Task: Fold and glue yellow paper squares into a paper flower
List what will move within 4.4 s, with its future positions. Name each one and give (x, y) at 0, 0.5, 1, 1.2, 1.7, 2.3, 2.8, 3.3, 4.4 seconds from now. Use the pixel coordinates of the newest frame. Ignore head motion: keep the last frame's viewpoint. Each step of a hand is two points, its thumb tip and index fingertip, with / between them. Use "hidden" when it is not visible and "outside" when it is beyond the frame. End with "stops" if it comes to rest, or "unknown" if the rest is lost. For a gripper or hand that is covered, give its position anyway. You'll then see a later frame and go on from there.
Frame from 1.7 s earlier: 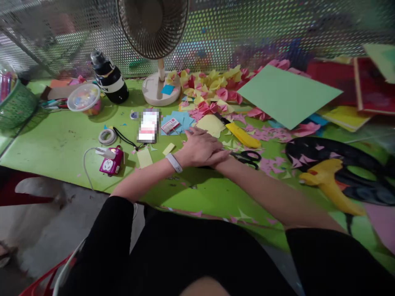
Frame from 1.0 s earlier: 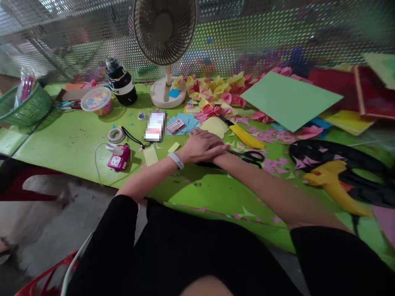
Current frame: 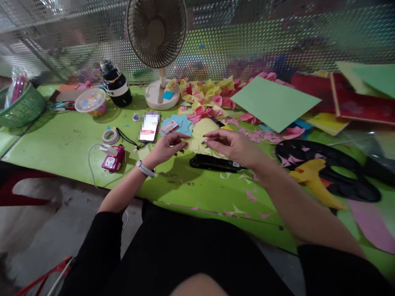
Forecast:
left hand: (187, 144)/(188, 139) (191, 139)/(190, 135) (191, 141)/(190, 136) (191, 142)/(190, 136) (192, 142)/(191, 136) (194, 144)/(191, 138) (195, 147)/(195, 139) (196, 155)/(196, 138) (187, 144)/(190, 140)
right hand: (204, 145)/(203, 141) (198, 141)/(196, 138) (199, 142)/(195, 143) (199, 142)/(195, 143) (199, 143)/(196, 144) (196, 151)/(191, 147) (194, 153)/(188, 146) (195, 151)/(189, 148) (199, 143)/(199, 136)

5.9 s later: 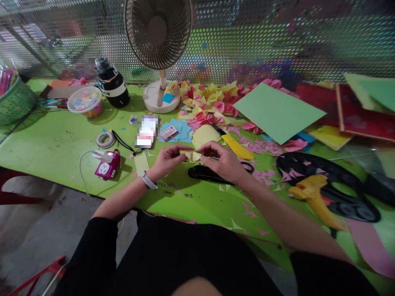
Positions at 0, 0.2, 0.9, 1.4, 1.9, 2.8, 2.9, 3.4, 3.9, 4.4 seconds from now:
left hand: (189, 157)/(191, 150) (189, 156)/(190, 149) (189, 159)/(192, 152) (189, 159)/(192, 154) (187, 152)/(186, 151) (187, 154)/(187, 152) (187, 154)/(187, 152) (187, 155)/(188, 152) (184, 151)/(189, 143) (184, 151)/(187, 148)
right hand: (199, 158)/(198, 155) (198, 157)/(194, 154) (198, 158)/(191, 153) (193, 162)/(189, 153) (205, 151)/(198, 145) (204, 152)/(198, 149) (204, 152)/(198, 149) (203, 153)/(197, 150) (201, 153)/(194, 149) (198, 155)/(194, 151)

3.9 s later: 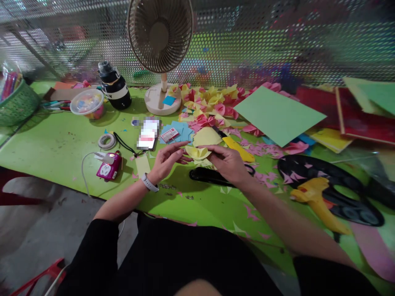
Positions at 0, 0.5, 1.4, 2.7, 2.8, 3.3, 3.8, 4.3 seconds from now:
small yellow paper strip: hidden hidden hidden hidden hidden (167, 157) (173, 153) (182, 148)
black-handled scissors: (249, 169) (249, 169) (249, 169) (249, 169) (249, 169) (249, 169) (249, 169) (237, 170)
left hand: (185, 153)/(191, 145) (186, 153)/(189, 150) (187, 160)/(194, 154) (188, 155)/(188, 161) (188, 156)/(186, 161) (168, 160)/(163, 155) (178, 153)/(173, 152) (182, 149)/(180, 149)
right hand: (203, 155)/(196, 151) (200, 157)/(196, 153) (202, 159)/(193, 155) (201, 157)/(198, 158) (200, 156)/(199, 158) (203, 154)/(202, 154) (241, 161)/(240, 158) (245, 175)/(248, 172)

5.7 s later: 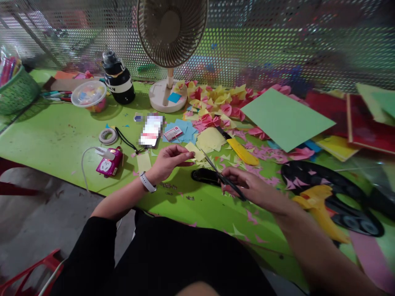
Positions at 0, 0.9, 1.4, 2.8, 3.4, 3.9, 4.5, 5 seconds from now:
small yellow paper strip: (191, 150) (194, 152) (193, 152) (193, 154) (194, 156) (195, 157) (194, 158) (173, 160)
black-handled scissors: (223, 178) (228, 181) (227, 181) (223, 182) (223, 182) (223, 182) (223, 183) (247, 155)
left hand: (192, 155)/(187, 155) (195, 158)/(189, 158) (195, 159)/(189, 158) (195, 161)/(188, 160) (196, 164)/(189, 163) (196, 165)/(191, 164) (197, 165)/(190, 164) (175, 158)/(171, 159)
right hand: (219, 186)/(220, 185) (217, 189)/(220, 188) (216, 188)/(221, 187) (214, 189)/(220, 190) (215, 191)/(220, 190) (214, 191)/(220, 190) (214, 191)/(220, 190) (241, 164)/(243, 164)

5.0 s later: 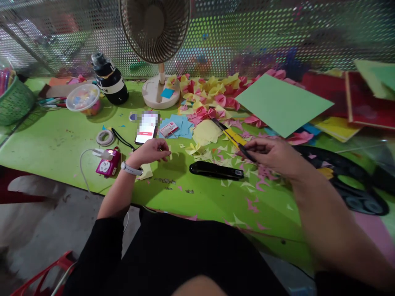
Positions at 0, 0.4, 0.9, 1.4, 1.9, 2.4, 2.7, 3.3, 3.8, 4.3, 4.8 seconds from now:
small yellow paper strip: (170, 156) (168, 151) (176, 155) (177, 156) (179, 156) (186, 158) (191, 155) (184, 167) (186, 155) (192, 150) (192, 149)
black-handled scissors: (238, 145) (229, 152) (233, 153) stops
long black stapler: (216, 171) (216, 171) (215, 171) (212, 188) stops
left hand: (171, 154)/(167, 155) (166, 154)/(165, 155) (178, 158)/(177, 160) (179, 160)/(175, 161) (181, 159)/(179, 160) (188, 161)/(186, 163) (192, 155)/(191, 155) (192, 163)/(189, 165) (187, 153)/(186, 154) (190, 154)/(191, 155) (189, 154)/(190, 154)
right hand: (237, 154)/(240, 154) (232, 160)/(236, 160) (222, 175)/(219, 168) (214, 174)/(212, 173) (205, 164)/(209, 166) (201, 162)/(205, 165) (192, 158)/(195, 161) (182, 136)/(184, 136) (188, 131)/(187, 130) (192, 151)/(189, 150) (199, 143)/(200, 146)

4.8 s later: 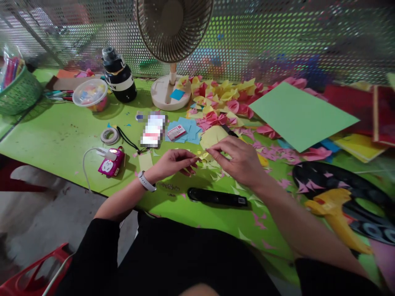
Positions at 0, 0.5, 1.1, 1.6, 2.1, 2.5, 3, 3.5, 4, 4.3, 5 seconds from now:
left hand: (198, 161)/(198, 161) (196, 157)/(196, 158) (192, 153)/(193, 152) (194, 157)/(196, 154) (196, 161)/(196, 157) (196, 162)/(197, 158) (198, 166)/(199, 163) (197, 160)/(193, 162) (198, 163)/(198, 160) (196, 159)/(193, 156) (196, 160)/(196, 157)
right hand: (209, 151)/(209, 153) (215, 148)/(207, 146) (202, 157)/(197, 158) (199, 159)/(198, 162) (198, 161)/(199, 164) (199, 163)/(197, 166) (200, 169)/(194, 170) (197, 166)/(194, 166) (198, 165)/(192, 166) (198, 163)/(194, 163) (197, 164)/(196, 165)

